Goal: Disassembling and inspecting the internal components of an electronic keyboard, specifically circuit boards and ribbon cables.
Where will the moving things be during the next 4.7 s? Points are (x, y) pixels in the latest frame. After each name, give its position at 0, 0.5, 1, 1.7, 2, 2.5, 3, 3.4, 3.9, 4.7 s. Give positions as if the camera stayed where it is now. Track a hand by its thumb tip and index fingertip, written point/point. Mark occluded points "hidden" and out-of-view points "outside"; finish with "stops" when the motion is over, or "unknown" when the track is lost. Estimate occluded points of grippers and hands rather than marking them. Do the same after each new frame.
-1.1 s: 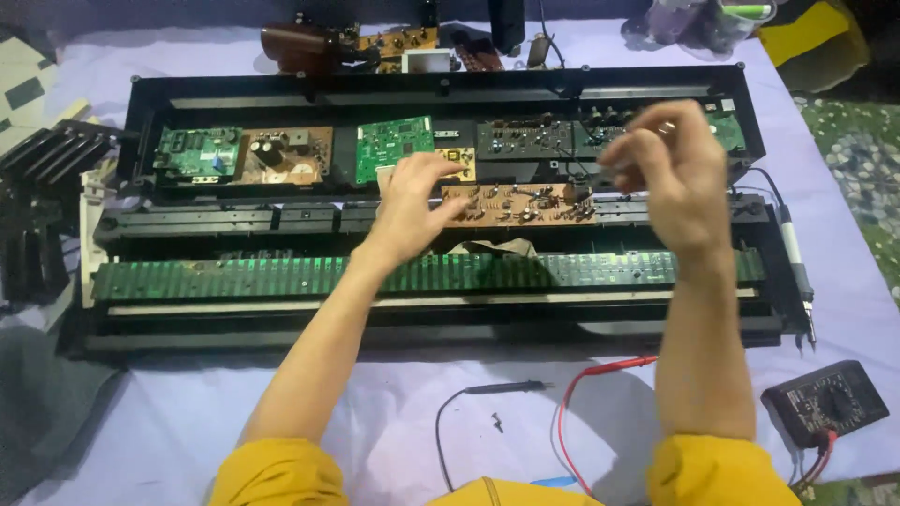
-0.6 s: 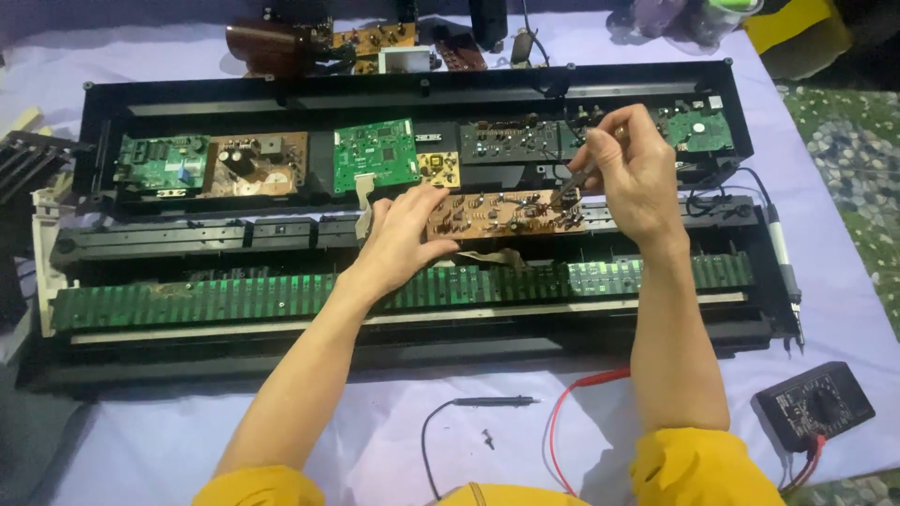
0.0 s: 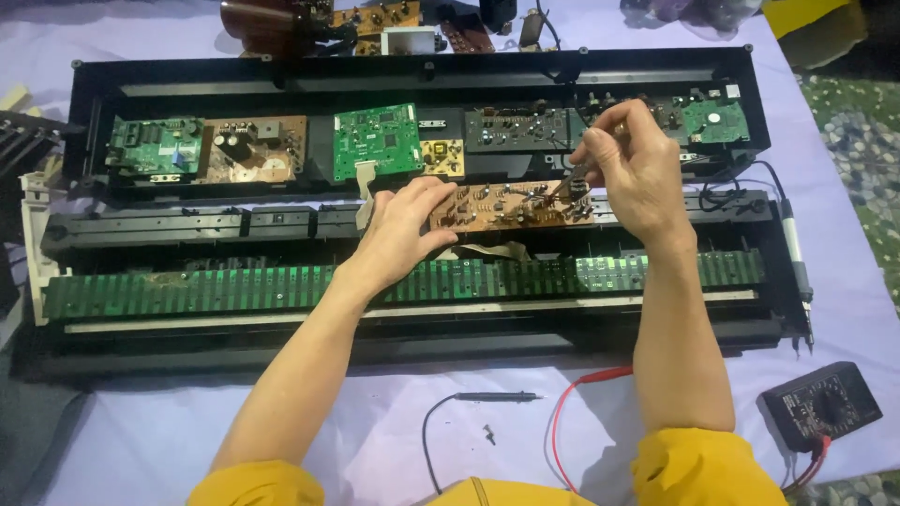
metal tweezers: (572, 179) (591, 198) (525, 232) (483, 245) (476, 251) hidden hidden hidden hidden hidden
left hand: (454, 243)/(452, 189) (453, 237)/(455, 188) (454, 243)/(454, 192) (456, 242)/(455, 190) (455, 242)/(456, 190) (458, 246)/(458, 192) (444, 250)/(448, 238) (468, 268)/(464, 266) (476, 267)/(471, 265) (464, 266)/(468, 265)
right hand: (588, 125)/(588, 131) (609, 135)/(609, 141) (524, 199)/(521, 196) (488, 214)/(487, 210) (484, 225)/(479, 225) (484, 185)/(460, 232) (458, 203)/(470, 219) (456, 225)/(450, 223) (459, 225)/(451, 216) (473, 223)/(457, 221)

